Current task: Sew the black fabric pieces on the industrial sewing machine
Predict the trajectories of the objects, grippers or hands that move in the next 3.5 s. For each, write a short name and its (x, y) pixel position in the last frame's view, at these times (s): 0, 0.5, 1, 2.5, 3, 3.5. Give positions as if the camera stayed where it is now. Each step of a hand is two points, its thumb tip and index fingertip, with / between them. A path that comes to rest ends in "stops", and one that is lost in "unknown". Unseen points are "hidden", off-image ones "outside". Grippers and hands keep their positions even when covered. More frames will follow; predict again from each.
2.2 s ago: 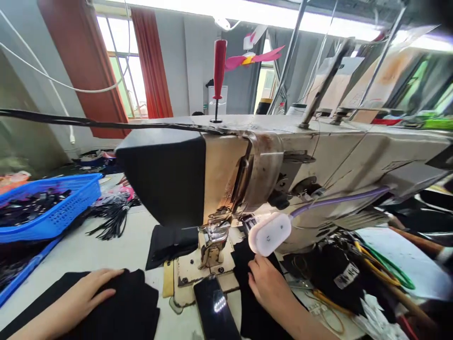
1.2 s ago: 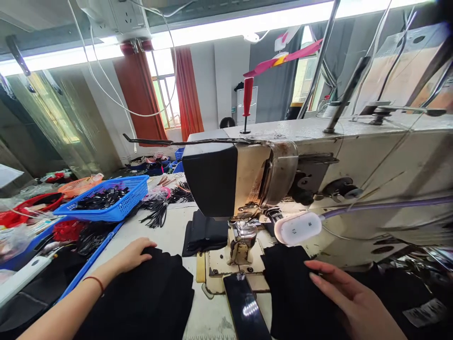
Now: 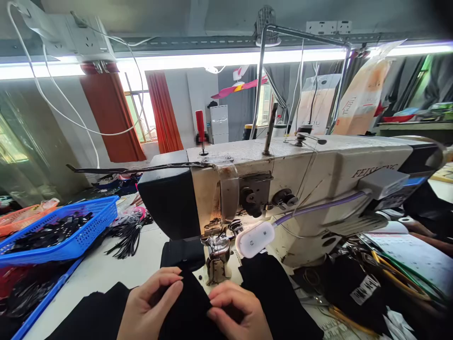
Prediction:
black fabric piece: (185, 310) (192, 310) (198, 306) (209, 273) (212, 274) (220, 292)
black fabric piece: (193, 312) (197, 313) (203, 310) (210, 279) (212, 280) (218, 296)
left hand: (178, 282)/(179, 286) (185, 282)/(182, 285) (194, 275)/(190, 284) unknown
right hand: (211, 311)/(210, 315) (214, 310)/(214, 314) (218, 303)/(224, 312) (215, 270)/(219, 269) (214, 256)/(218, 254) (239, 313)/(229, 307)

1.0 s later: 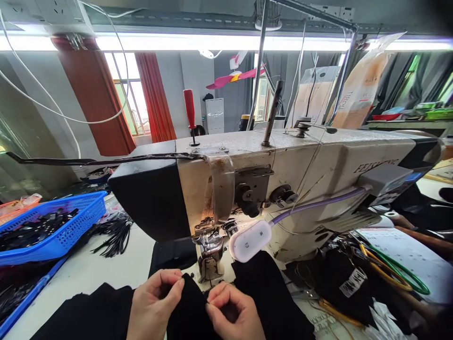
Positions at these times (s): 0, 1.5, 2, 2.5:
black fabric piece: (187, 313) (200, 275) (202, 277) (211, 295)
black fabric piece: (193, 314) (201, 281) (203, 282) (209, 298)
right hand: (209, 306)/(215, 316) (207, 271)/(211, 270) (206, 257)/(210, 254) (231, 316)/(220, 308)

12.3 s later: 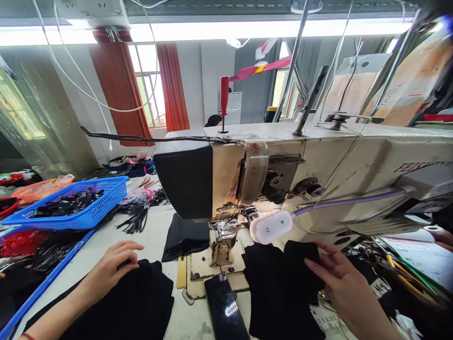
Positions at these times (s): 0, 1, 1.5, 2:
black fabric piece: (131, 300) (202, 286) (204, 284) (207, 284)
black fabric piece: (302, 274) (208, 289) (209, 287) (213, 287)
left hand: (136, 261)/(132, 267) (199, 250)/(195, 251) (198, 248)/(192, 251) (204, 249)/(197, 254)
right hand: (306, 260)/(310, 243) (213, 278)/(218, 282) (219, 275)/(219, 282) (220, 275)/(227, 281)

